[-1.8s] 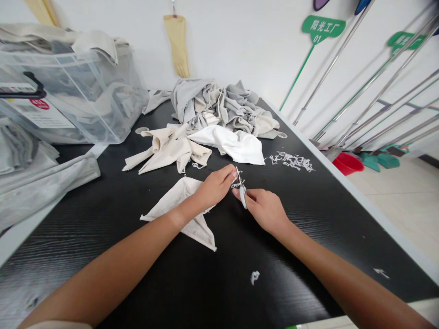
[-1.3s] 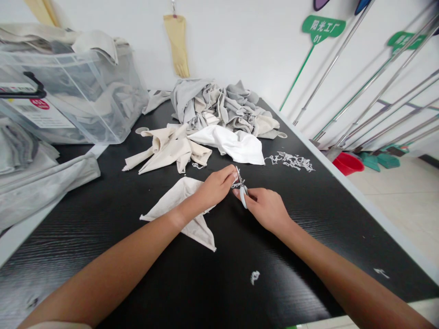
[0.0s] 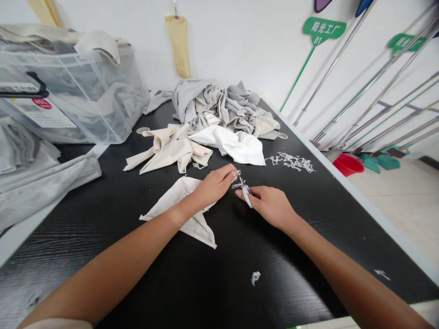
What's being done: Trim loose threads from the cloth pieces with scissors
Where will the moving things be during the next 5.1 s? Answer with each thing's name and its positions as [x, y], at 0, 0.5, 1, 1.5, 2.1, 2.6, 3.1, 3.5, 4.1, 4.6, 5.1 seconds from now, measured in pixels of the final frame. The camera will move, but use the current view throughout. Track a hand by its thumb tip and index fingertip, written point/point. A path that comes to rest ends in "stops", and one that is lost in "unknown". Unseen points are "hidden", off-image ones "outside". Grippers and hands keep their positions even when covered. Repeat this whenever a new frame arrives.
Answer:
scissors with pale blue handles: [245, 189] [245, 190] [246, 190] [254, 180] [256, 178] [261, 177] [260, 208] [260, 213] [261, 216] [257, 207] [259, 176]
beige square cloth piece: [185, 207] [185, 208] [186, 209] [185, 209] [186, 210] [192, 208] [193, 213] [198, 224] [201, 207] [203, 202] [207, 208]
left hand: [236, 172]/[235, 181] [237, 174]/[236, 182] [238, 174]/[237, 183] [239, 176]/[237, 185] [243, 182]/[242, 183] [198, 186]/[204, 185] unknown
right hand: [240, 191]/[255, 206] [241, 192]/[257, 206] [241, 193]/[259, 205] [247, 183]/[258, 199] [244, 184]/[244, 187] [250, 186]/[250, 187] [254, 227]/[251, 225] [257, 234]/[252, 232] [258, 238]/[253, 235] [254, 222]/[252, 222] [245, 182]/[243, 183]

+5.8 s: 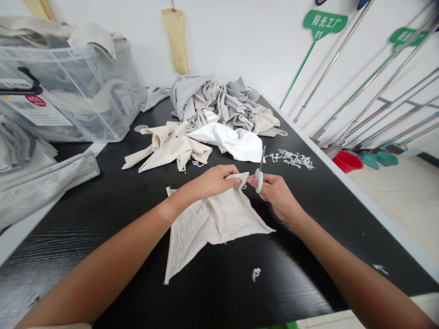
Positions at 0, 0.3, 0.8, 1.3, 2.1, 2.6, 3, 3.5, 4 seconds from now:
scissors with pale blue handles: [260, 174] [259, 173] [258, 174] [259, 173] [259, 173] [261, 171] [263, 170] [253, 180] [251, 183]
beige square cloth piece: [213, 214] [212, 214] [212, 215] [212, 215] [212, 212] [210, 211] [208, 209] [204, 208] [204, 208]
left hand: [240, 180]/[239, 181] [241, 177]/[237, 178] [240, 179]/[238, 179] [241, 178]/[241, 180] [240, 177]/[244, 173] [247, 180]/[245, 183] [244, 171]/[241, 177] [243, 166]/[241, 173] [242, 167]/[241, 173]
right hand: [247, 179]/[246, 181] [247, 179]/[245, 179] [247, 179]/[247, 182] [248, 179]/[246, 181] [245, 179]/[244, 181] [248, 179]/[247, 179] [250, 178]/[250, 181] [246, 188]/[256, 197] [246, 190]/[256, 199]

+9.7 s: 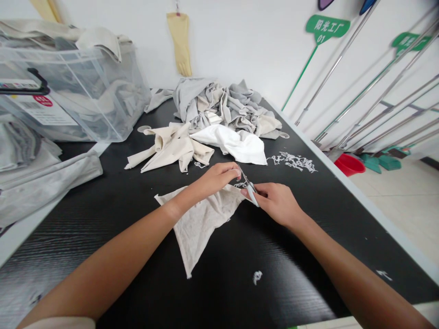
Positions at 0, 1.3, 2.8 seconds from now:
left hand: [240, 172]/[238, 180] [239, 171]/[239, 176] [233, 166]/[234, 166]
right hand: [245, 190]/[261, 202] [243, 189]/[260, 202] [247, 186]/[246, 187]

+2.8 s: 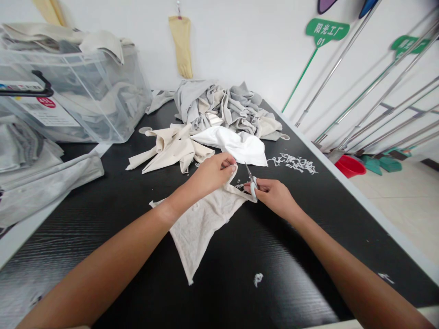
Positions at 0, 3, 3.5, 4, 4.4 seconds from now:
scissors with pale blue handles: [252, 182] hidden [231, 205] [221, 214] [212, 170]
beige square cloth piece: [202, 213] [223, 201] [222, 198] [209, 209] [204, 205]
left hand: [234, 167]/[235, 167] [190, 206]/[186, 211] [191, 198]/[189, 206] [186, 191]/[185, 194] [189, 169]/[189, 176]

